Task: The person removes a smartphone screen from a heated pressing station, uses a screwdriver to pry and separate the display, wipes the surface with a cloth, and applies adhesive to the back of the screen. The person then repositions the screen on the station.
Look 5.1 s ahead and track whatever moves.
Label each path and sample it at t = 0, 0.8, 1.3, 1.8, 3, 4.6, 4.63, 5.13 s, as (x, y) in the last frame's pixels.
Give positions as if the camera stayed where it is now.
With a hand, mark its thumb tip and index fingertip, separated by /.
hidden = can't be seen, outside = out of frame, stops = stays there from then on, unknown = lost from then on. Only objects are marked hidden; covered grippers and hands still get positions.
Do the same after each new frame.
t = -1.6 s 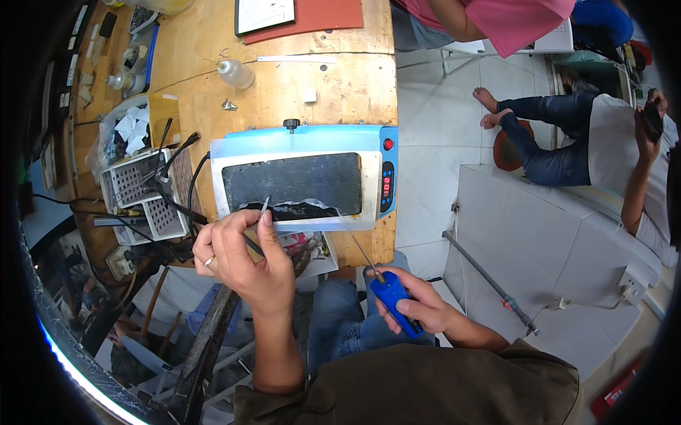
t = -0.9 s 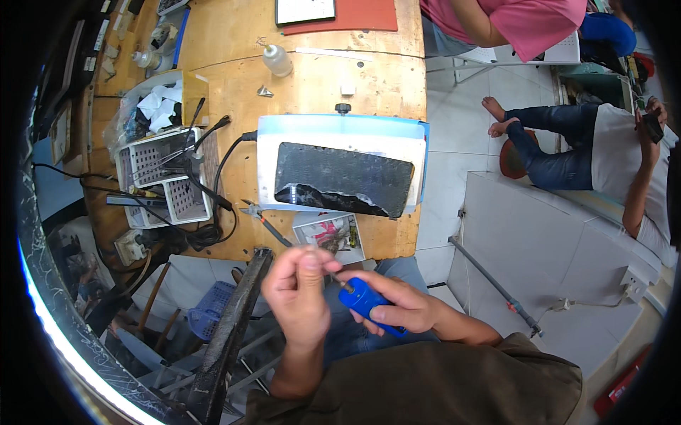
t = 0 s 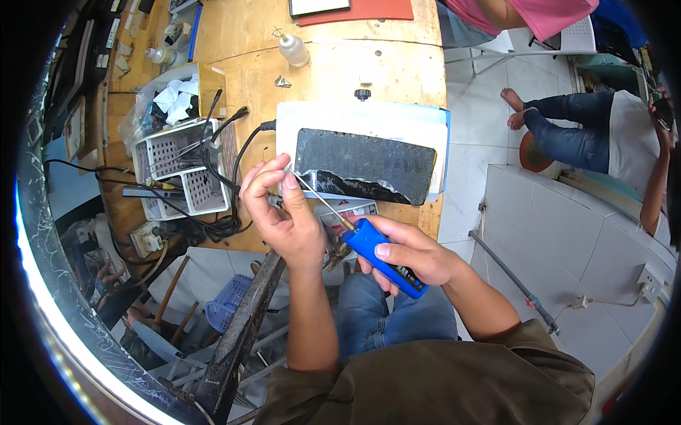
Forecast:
blue rotary tool with metal rod: (383, 257) (379, 255) (421, 288) (384, 289) (387, 276) (440, 300) (443, 302) (414, 296)
translucent plastic sheet: (362, 151) (362, 151) (362, 151) (362, 151) (362, 151) (352, 142) (351, 142) (361, 136)
small wad of peeled adhesive: (287, 170) hidden hidden hidden (293, 204) (298, 193) (297, 193) (350, 240)
left hand: (290, 177)/(282, 174) (297, 187)/(305, 174) (298, 190)/(302, 172) (307, 229)/(320, 228) (337, 198)/(308, 197) (337, 205)/(300, 195) (336, 207)/(300, 196) (367, 249)/(378, 255)
right hand: (376, 248)/(350, 221) (378, 243)/(347, 218) (421, 283)/(387, 248) (384, 297)/(345, 259) (387, 267)/(364, 234) (439, 297)/(414, 267) (442, 300)/(417, 270) (416, 306)/(383, 266)

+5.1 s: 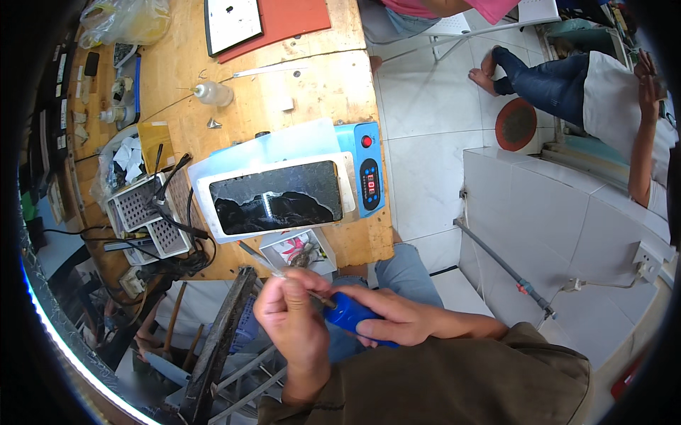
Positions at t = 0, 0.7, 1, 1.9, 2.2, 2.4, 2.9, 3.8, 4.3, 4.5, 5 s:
blue rotary tool with metal rod: (358, 318) (412, 281) (415, 278) (405, 296) (426, 305) (426, 259) (432, 245) (396, 295) (401, 308) (426, 251) (432, 227)
small wad of peeled adhesive: (279, 275) (274, 261) (292, 262) (208, 283) (176, 289) (299, 244) hidden hidden hidden hidden hidden
left hand: (293, 283)/(310, 285) (313, 227)/(295, 241) (320, 227)/(304, 237) (316, 271)/(337, 277) (170, 297)/(208, 299) (324, 239)/(292, 245) (321, 214)/(306, 211) (310, 269)/(330, 280) (171, 297)/(218, 302) (259, 271)/(284, 277) (330, 227)/(318, 241)
right hand: (357, 329)/(326, 290) (409, 287)/(382, 252) (413, 283)/(385, 251) (414, 312)/(370, 277) (436, 315)/(389, 272) (425, 268)/(393, 237) (428, 254)/(394, 223) (407, 310)/(364, 278) (414, 319)/(362, 274) (425, 261)/(388, 231) (430, 234)/(393, 213)

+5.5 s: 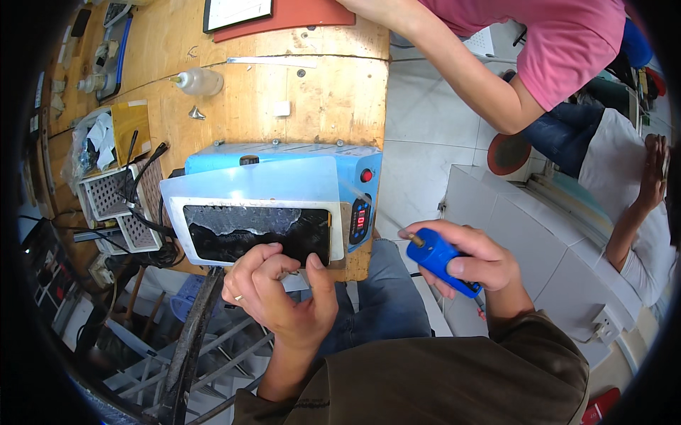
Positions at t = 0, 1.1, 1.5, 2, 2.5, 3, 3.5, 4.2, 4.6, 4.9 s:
black smartphone screen: (256, 234) (261, 225) (255, 233) (247, 300) (257, 217) (261, 212) (261, 213) (260, 215) (260, 219) (259, 221)
blue rotary tool with metal rod: (442, 261) (404, 250) (375, 212) (371, 219) (376, 225) (325, 316) (285, 314) (306, 317) (303, 319) (302, 322)
white silicone mat: (256, 232) (262, 223) (260, 217) stops
small wad of peeled adhesive: hidden hidden hidden hidden (153, 248) (187, 241) (193, 246) (192, 245) (199, 247) (200, 248)
left hand: (305, 257)/(288, 265) (303, 263)/(278, 270) (287, 259)/(278, 255) (204, 265)/(159, 276) (184, 218)/(165, 237) (194, 245)/(183, 260) (211, 230)/(205, 241) (207, 233)/(204, 243) (222, 230)/(212, 240) (222, 230)/(213, 241)
right hand: (447, 269)/(407, 232) (377, 268)/(403, 208) (335, 228)/(378, 164) (334, 226)/(371, 171) (340, 227)/(376, 175) (320, 323)/(307, 262) (279, 313)/(265, 270) (301, 316)/(284, 275) (297, 321)/(281, 281) (297, 323)/(281, 283)

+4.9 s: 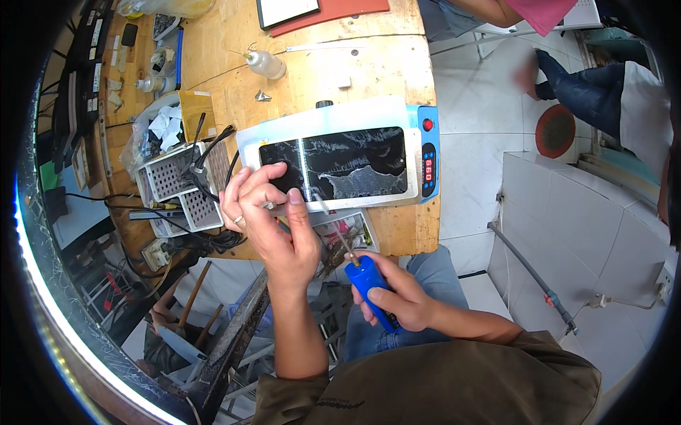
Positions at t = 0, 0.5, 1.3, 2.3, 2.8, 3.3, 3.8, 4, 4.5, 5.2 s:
blue rotary tool with metal rod: (372, 293) (404, 298) (368, 366) (372, 288) (385, 292) (402, 296) (430, 298) (432, 299) (410, 343) (404, 292)
small wad of peeled adhesive: (269, 205) hidden hidden (273, 219) (274, 215) (270, 216) (265, 217) (298, 263) (174, 271) (301, 213)
left hand: (293, 189)/(284, 195) (293, 196)/(284, 199) (155, 304)/(189, 319) (310, 199)/(289, 206) (322, 192)/(288, 202) (319, 194)/(286, 205) (310, 196)/(283, 204) (322, 228)/(328, 235) (172, 290)/(227, 291) (334, 195)/(321, 195)
right hand: (368, 292)/(351, 255) (407, 302)/(388, 261) (375, 387)/(333, 338) (371, 283)/(354, 245) (388, 289)/(369, 250) (405, 292)/(386, 255) (435, 300)/(420, 256) (437, 314)/(417, 262) (416, 359)/(375, 314) (411, 287)/(387, 250)

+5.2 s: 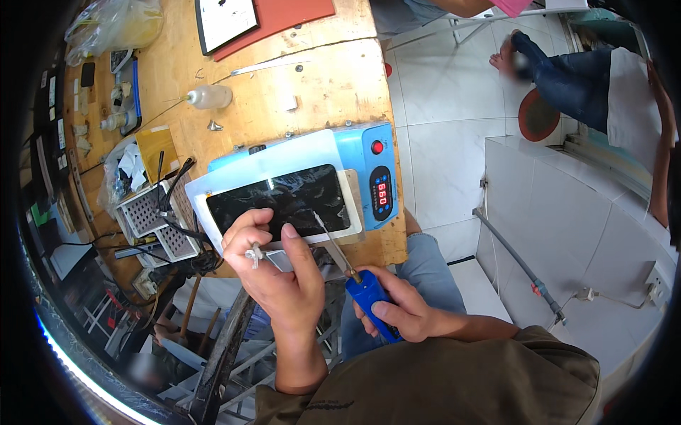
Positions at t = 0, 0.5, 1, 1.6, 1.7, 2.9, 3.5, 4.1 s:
black smartphone screen: (280, 204) (280, 204) (278, 206) (278, 206) (278, 206) (270, 207) (259, 259) (300, 267)
blue rotary tool with metal rod: (373, 305) (380, 309) (382, 314) (425, 317) (459, 271) (288, 90) stops
small wad of peeled adhesive: (254, 254) (252, 259) (266, 292) (273, 322) (321, 306) hidden hidden hidden
left hand: (285, 230)/(269, 237) (282, 231)/(266, 238) (286, 275)/(275, 272) (277, 324)/(290, 316) (332, 317)/(330, 305) (283, 291)/(286, 282) (252, 280)/(256, 267) (247, 261)/(255, 264)
right hand: (374, 308)/(351, 269) (383, 312)/(361, 274) (380, 330)/(357, 285) (417, 335)/(395, 292) (456, 301)/(447, 229) (335, 239)/(280, 188) (329, 305)/(292, 234) (355, 261)/(285, 272)

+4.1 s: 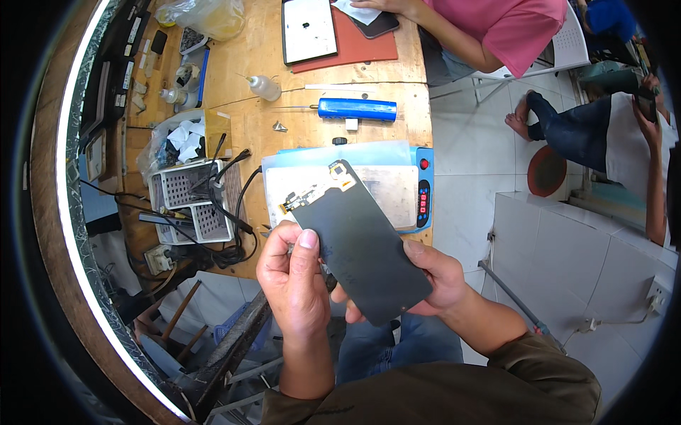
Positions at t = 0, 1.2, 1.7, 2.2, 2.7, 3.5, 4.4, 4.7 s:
black smartphone screen: (359, 243) (353, 237) (357, 232) (355, 233) (349, 233) (343, 230) (339, 232) (337, 215)
left hand: (307, 234)/(312, 240) (310, 243)/(312, 245) (307, 239)/(313, 243) (313, 237)/(311, 243) (298, 238)/(302, 240) (296, 236)/(296, 238) (291, 236)/(291, 238) (293, 241)/(289, 243)
right hand: (413, 235)/(339, 251) (410, 222)/(344, 239) (415, 228)/(349, 243) (406, 229)/(355, 255) (398, 227)/(349, 259) (395, 237)/(350, 265) (388, 238)/(351, 268) (390, 234)/(380, 206)

